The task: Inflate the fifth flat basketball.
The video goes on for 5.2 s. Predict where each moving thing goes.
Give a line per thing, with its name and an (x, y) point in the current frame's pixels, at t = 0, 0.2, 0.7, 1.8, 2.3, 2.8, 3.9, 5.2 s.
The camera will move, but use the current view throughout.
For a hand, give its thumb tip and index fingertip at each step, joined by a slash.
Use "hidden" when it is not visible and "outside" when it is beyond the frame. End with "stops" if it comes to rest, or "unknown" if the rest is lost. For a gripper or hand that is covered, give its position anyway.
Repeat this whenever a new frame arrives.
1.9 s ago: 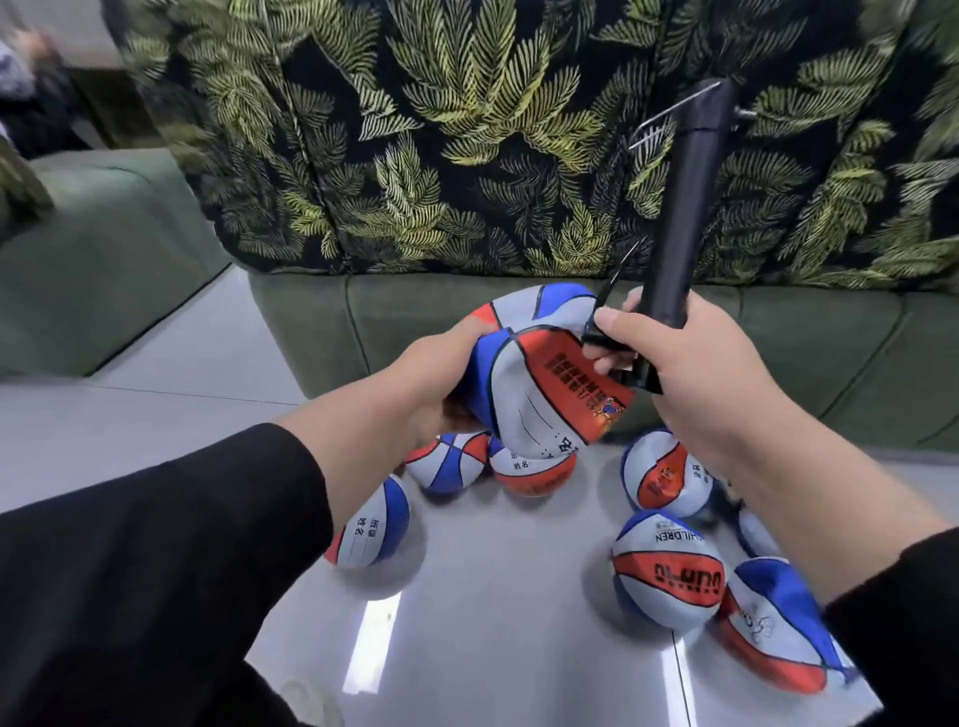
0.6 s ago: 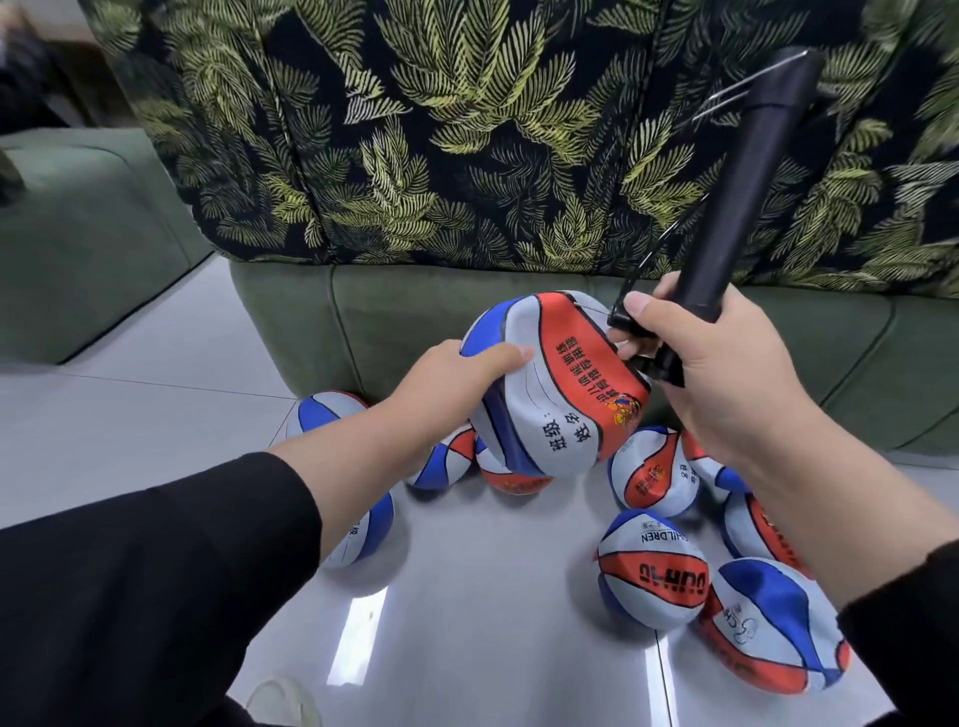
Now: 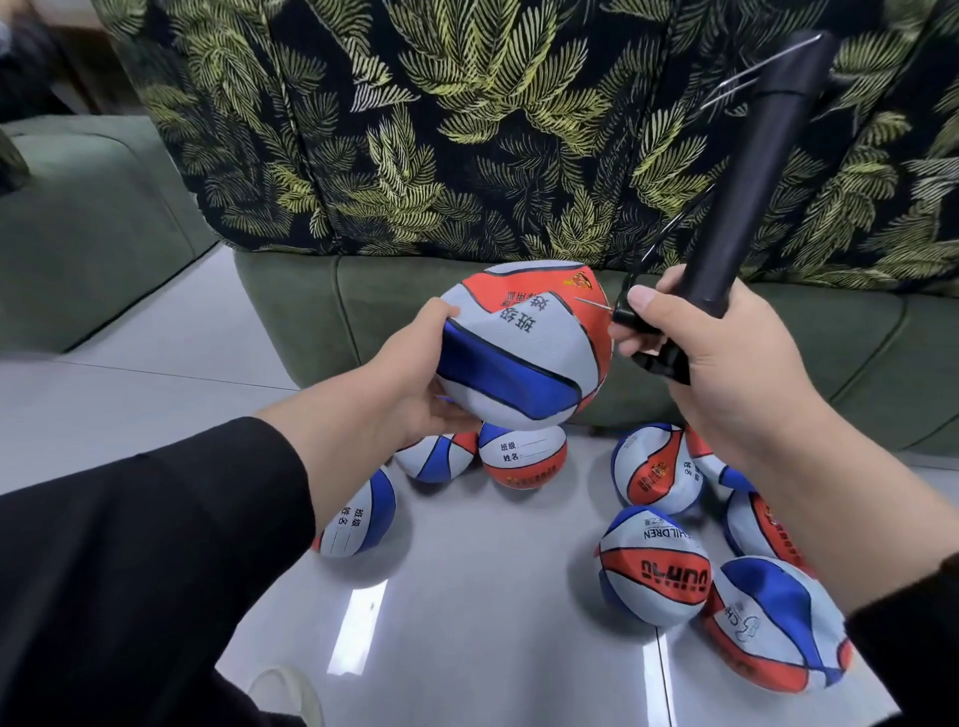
red, white and blue basketball: (524, 343) (525, 339) (562, 353) (547, 350) (529, 347) (545, 339) (553, 372) (561, 360)
black hand pump: (739, 202) (737, 202) (767, 207) (756, 245) (696, 233) (724, 225) (749, 241) (774, 215)
left hand: (464, 312)/(469, 345) (462, 316)/(469, 346) (470, 285)/(507, 356) (536, 341)/(489, 321) (520, 324)/(475, 305) (526, 333)/(504, 301) (479, 290)/(463, 283) (533, 317)/(487, 312)
right hand: (632, 293)/(663, 292) (633, 290)/(661, 288) (652, 287)/(682, 288) (654, 291)/(682, 301) (601, 308)/(624, 310) (621, 303)/(645, 303) (639, 293)/(668, 296) (651, 274)/(679, 279)

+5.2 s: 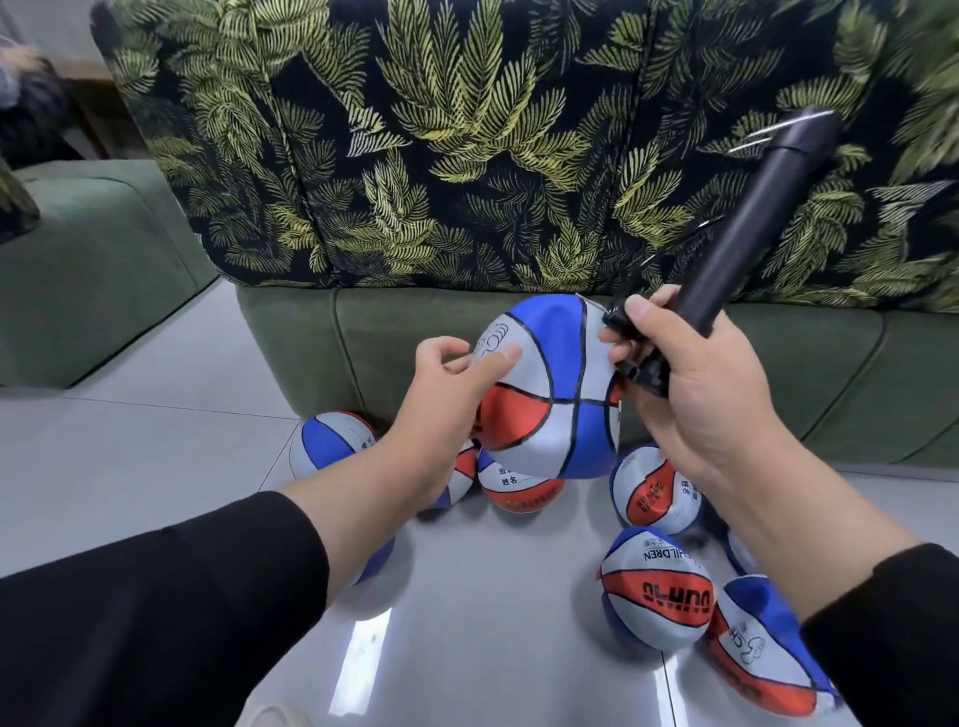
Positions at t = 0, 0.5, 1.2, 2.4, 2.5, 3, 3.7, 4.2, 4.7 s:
red, white and blue basketball: (548, 387) (532, 395) (538, 408) (521, 405) (521, 405) (523, 424) (518, 445) (519, 463) (522, 448)
black hand pump: (734, 250) (703, 255) (681, 261) (587, 261) (575, 268) (530, 300) (603, 299) (567, 307) (601, 288)
left hand: (520, 346)/(478, 342) (541, 405)/(466, 312) (557, 435)/(492, 319) (532, 419)/(494, 307) (532, 421)/(500, 309) (548, 431)/(517, 345) (541, 444)/(503, 359) (544, 443)/(497, 401) (546, 443)/(505, 369)
right hand: (627, 305)/(652, 309) (607, 319)/(630, 313) (586, 339)/(611, 332) (571, 362)/(592, 354) (567, 366)/(587, 356) (551, 392)/(573, 385) (569, 378)/(581, 385) (550, 394)/(566, 392) (565, 373)/(578, 366)

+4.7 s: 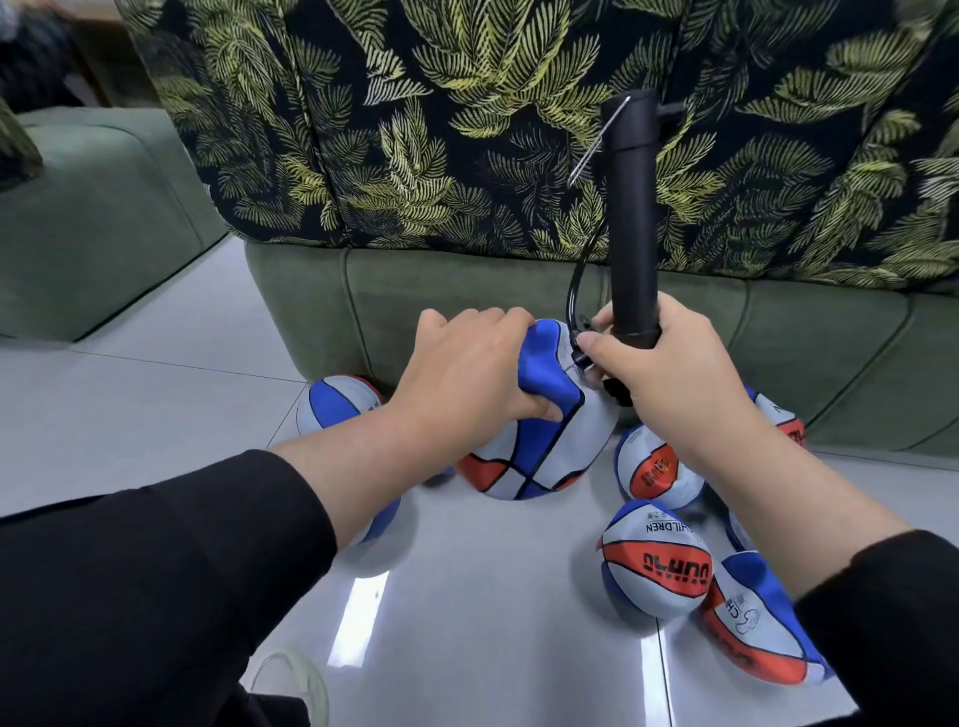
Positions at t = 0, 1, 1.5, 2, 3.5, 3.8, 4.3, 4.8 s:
red, white and blue basketball: (538, 412) (537, 411) (533, 413) (533, 441) (519, 434) (514, 442) (458, 478) (460, 559)
black hand pump: (632, 247) (629, 240) (596, 269) (596, 287) (592, 294) (571, 303) (600, 362) (577, 513)
left hand: (563, 408)/(524, 332) (561, 385)/(507, 370) (542, 415)/(509, 388) (560, 408)/(505, 403) (540, 407)/(518, 385) (547, 405)/(502, 405) (482, 451)/(443, 440) (466, 547)/(449, 543)
right hand: (588, 336)/(603, 329) (581, 326)/(605, 336) (568, 353)/(592, 357) (567, 359)/(585, 367) (564, 382)/(580, 389) (554, 386)/(570, 392) (564, 395)/(579, 404) (553, 545)/(563, 548)

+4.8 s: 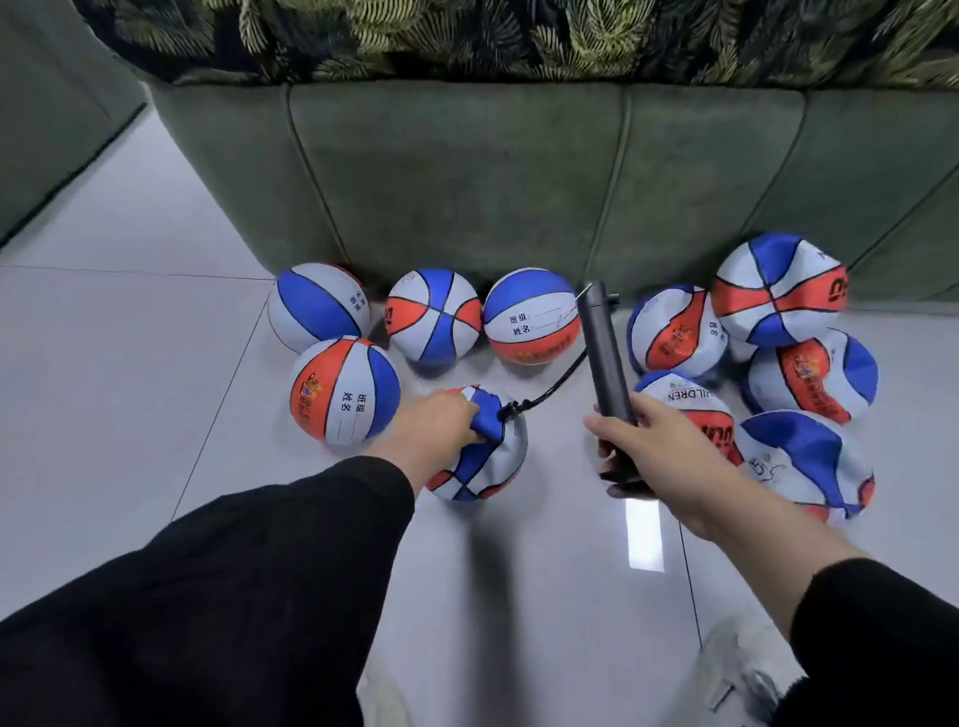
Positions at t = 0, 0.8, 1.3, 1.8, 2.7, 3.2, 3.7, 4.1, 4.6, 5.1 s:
red, white and blue basketball: (475, 445) (494, 489) stops
black hand pump: (610, 384) (543, 420) (529, 457) (509, 450) (530, 451) (503, 440) (516, 447) stops
left hand: (479, 432)/(461, 430) (528, 351)/(534, 369) (530, 383)/(513, 392) (496, 382)/(493, 392) (524, 414)/(524, 417) (486, 377)/(480, 381) (499, 389)/(496, 391) (502, 406)/(500, 407) (493, 394)/(491, 396) (508, 400)/(505, 404)
right hand: (584, 420)/(593, 423) (580, 418)/(559, 474) (594, 482)/(545, 515) (602, 492)/(561, 513) (601, 458)/(566, 520) (594, 457)/(561, 490) (603, 462)/(566, 487) (601, 453)/(564, 492) (612, 476)/(576, 498) (593, 450)/(565, 491)

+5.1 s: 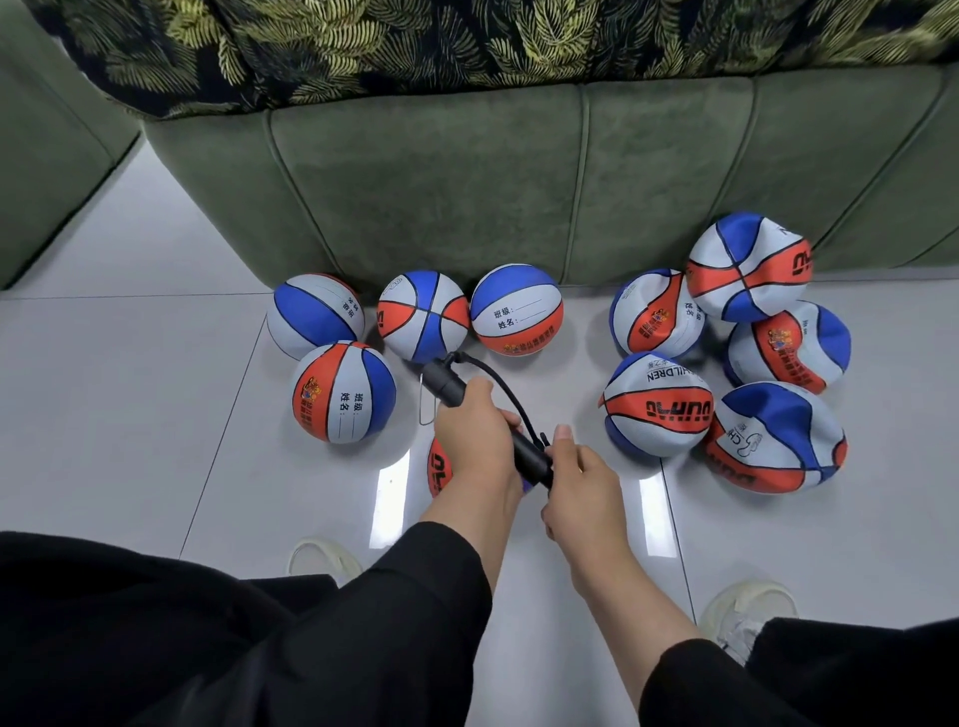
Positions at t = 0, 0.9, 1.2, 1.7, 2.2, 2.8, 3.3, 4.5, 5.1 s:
black hand pump: (498, 430) (476, 422) (488, 429) (493, 425) (494, 432) (480, 420) (496, 428) (484, 417) (502, 415)
left hand: (486, 386)/(484, 391) (446, 366)/(444, 371) (463, 382)/(464, 388) (465, 372)/(466, 380) (470, 387)/(472, 394) (443, 360)/(445, 368) (485, 389)/(491, 396) (454, 363)/(454, 370) (490, 374)/(494, 381)
right hand: (566, 426)/(544, 466) (586, 428)/(560, 468) (581, 418)/(555, 452) (585, 423)/(557, 452) (586, 424)/(555, 458) (598, 426)/(568, 458) (574, 413)/(542, 450) (597, 419)/(563, 443) (583, 405)/(544, 433)

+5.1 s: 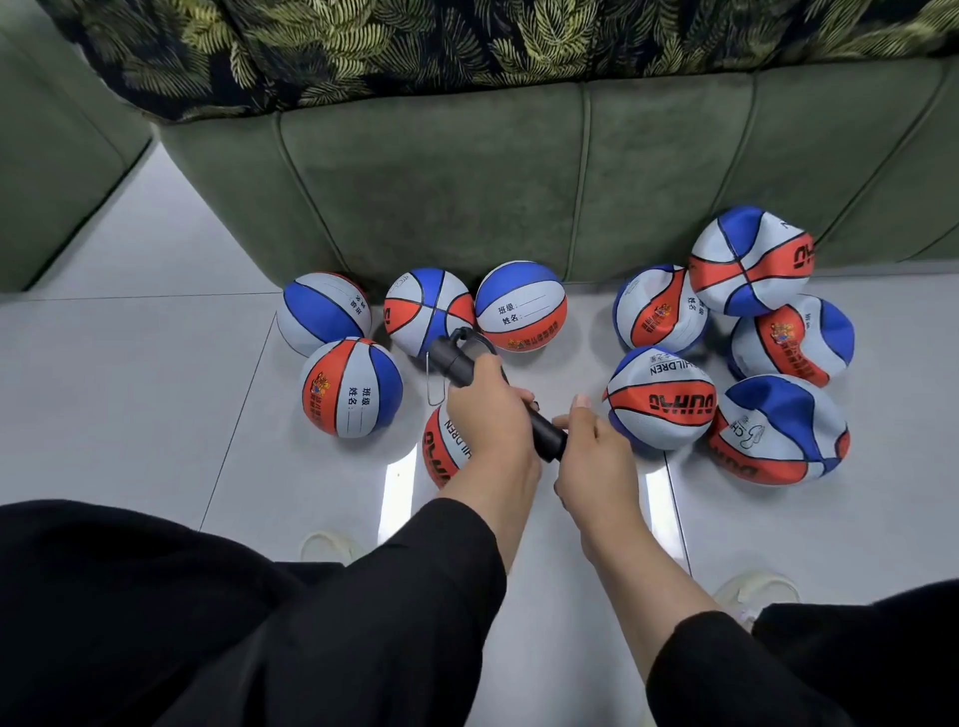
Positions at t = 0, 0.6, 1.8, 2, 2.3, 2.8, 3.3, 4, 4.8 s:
black hand pump: (506, 405) (486, 405) (502, 406) (495, 404) (477, 399) (496, 408) (488, 400) stops
left hand: (494, 365)/(498, 373) (451, 357)/(456, 365) (489, 366)/(495, 376) (473, 355)/(475, 365) (443, 345)/(443, 357) (486, 365)/(490, 376) (462, 349)/(466, 359) (451, 348)/(452, 358) (458, 350)/(459, 357)
right hand: (584, 395)/(547, 423) (602, 398)/(566, 423) (578, 390)/(547, 428) (573, 385)/(548, 419) (594, 395)/(571, 432) (573, 388)/(549, 426) (594, 391)/(566, 425) stops

